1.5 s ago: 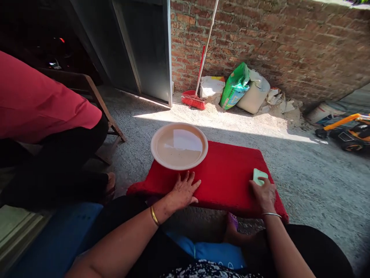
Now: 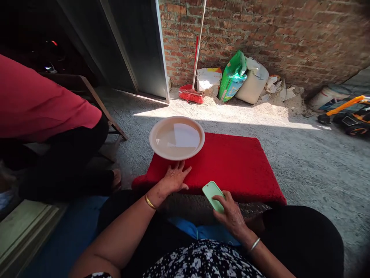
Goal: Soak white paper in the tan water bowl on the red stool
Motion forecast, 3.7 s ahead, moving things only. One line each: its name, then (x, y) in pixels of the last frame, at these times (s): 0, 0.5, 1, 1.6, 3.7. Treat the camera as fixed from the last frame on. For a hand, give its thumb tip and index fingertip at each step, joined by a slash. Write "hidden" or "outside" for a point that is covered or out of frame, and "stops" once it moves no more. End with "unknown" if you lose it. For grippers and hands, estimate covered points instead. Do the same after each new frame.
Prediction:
light green scrub brush: (214, 196) (213, 177) (225, 166) (208, 161) (233, 158)
left hand: (187, 188)/(191, 167) (172, 173)/(177, 169) (165, 167)/(169, 168) (165, 167)/(169, 166) (194, 187)/(194, 169)
right hand: (219, 206)/(216, 196) (208, 187)/(210, 181) (214, 172)/(219, 169) (203, 168)/(206, 164) (227, 164)/(227, 161)

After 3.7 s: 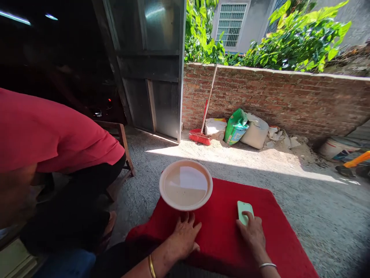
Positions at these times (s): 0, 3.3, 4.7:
light green scrub brush: (245, 213) (259, 190) (281, 230)
left hand: (200, 252)/(200, 223) (211, 235)/(215, 227) (213, 238)/(213, 232)
right hand: (239, 221)/(239, 217) (253, 189)/(259, 190) (271, 233)/(272, 232)

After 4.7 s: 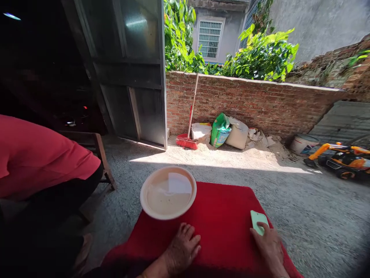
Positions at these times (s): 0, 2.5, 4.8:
light green scrub brush: (260, 223) (222, 215) (197, 213)
left hand: (198, 244)/(198, 238) (163, 234)/(170, 229) (167, 243)/(170, 234)
right hand: (251, 228)/(252, 226) (217, 217)/(219, 218) (193, 219)/(195, 216)

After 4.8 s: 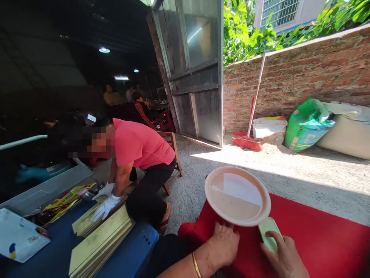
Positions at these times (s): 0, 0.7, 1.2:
light green scrub brush: (271, 234) (354, 265) outside
left hand: (232, 248)/(235, 241) (265, 277)/(255, 242) outside/(254, 244)
right hand: (266, 239)/(267, 236) (337, 264)/(343, 268) (355, 254)/(363, 262)

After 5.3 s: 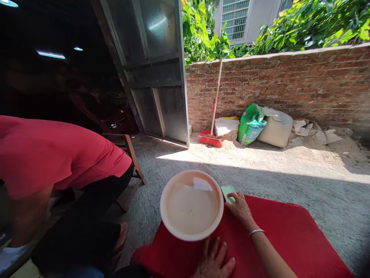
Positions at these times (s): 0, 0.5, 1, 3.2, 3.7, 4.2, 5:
light green scrub brush: (230, 195) (308, 233) (279, 222) (230, 226) (279, 214) (342, 270) (237, 249)
left hand: (229, 270)/(232, 258) outside/(236, 261) outside/(226, 256) outside/(228, 265) outside/(228, 265) outside/(227, 264) (201, 258)/(205, 259)
right hand: (228, 202)/(229, 197) (286, 232)/(293, 232) (268, 223)/(272, 222) (228, 234)/(228, 224) (270, 214)/(279, 215) (320, 266)/(327, 264) (232, 264)/(234, 252)

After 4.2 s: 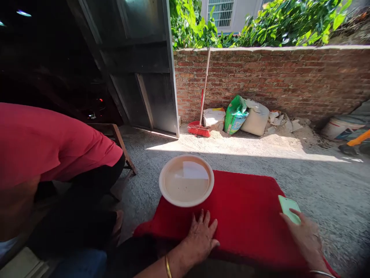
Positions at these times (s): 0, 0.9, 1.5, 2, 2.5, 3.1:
light green scrub brush: (290, 210) (223, 209) (220, 189) (259, 224) (292, 234) (235, 217)
left hand: (221, 243)/(216, 220) (196, 218)/(199, 219) (206, 219)/(206, 222) (202, 209)/(203, 213) stops
right hand: (278, 210)/(282, 209) (220, 219)/(221, 212) (218, 197)/(219, 191) (253, 229)/(255, 227) (286, 240)/(290, 237) (233, 229)/(234, 223)

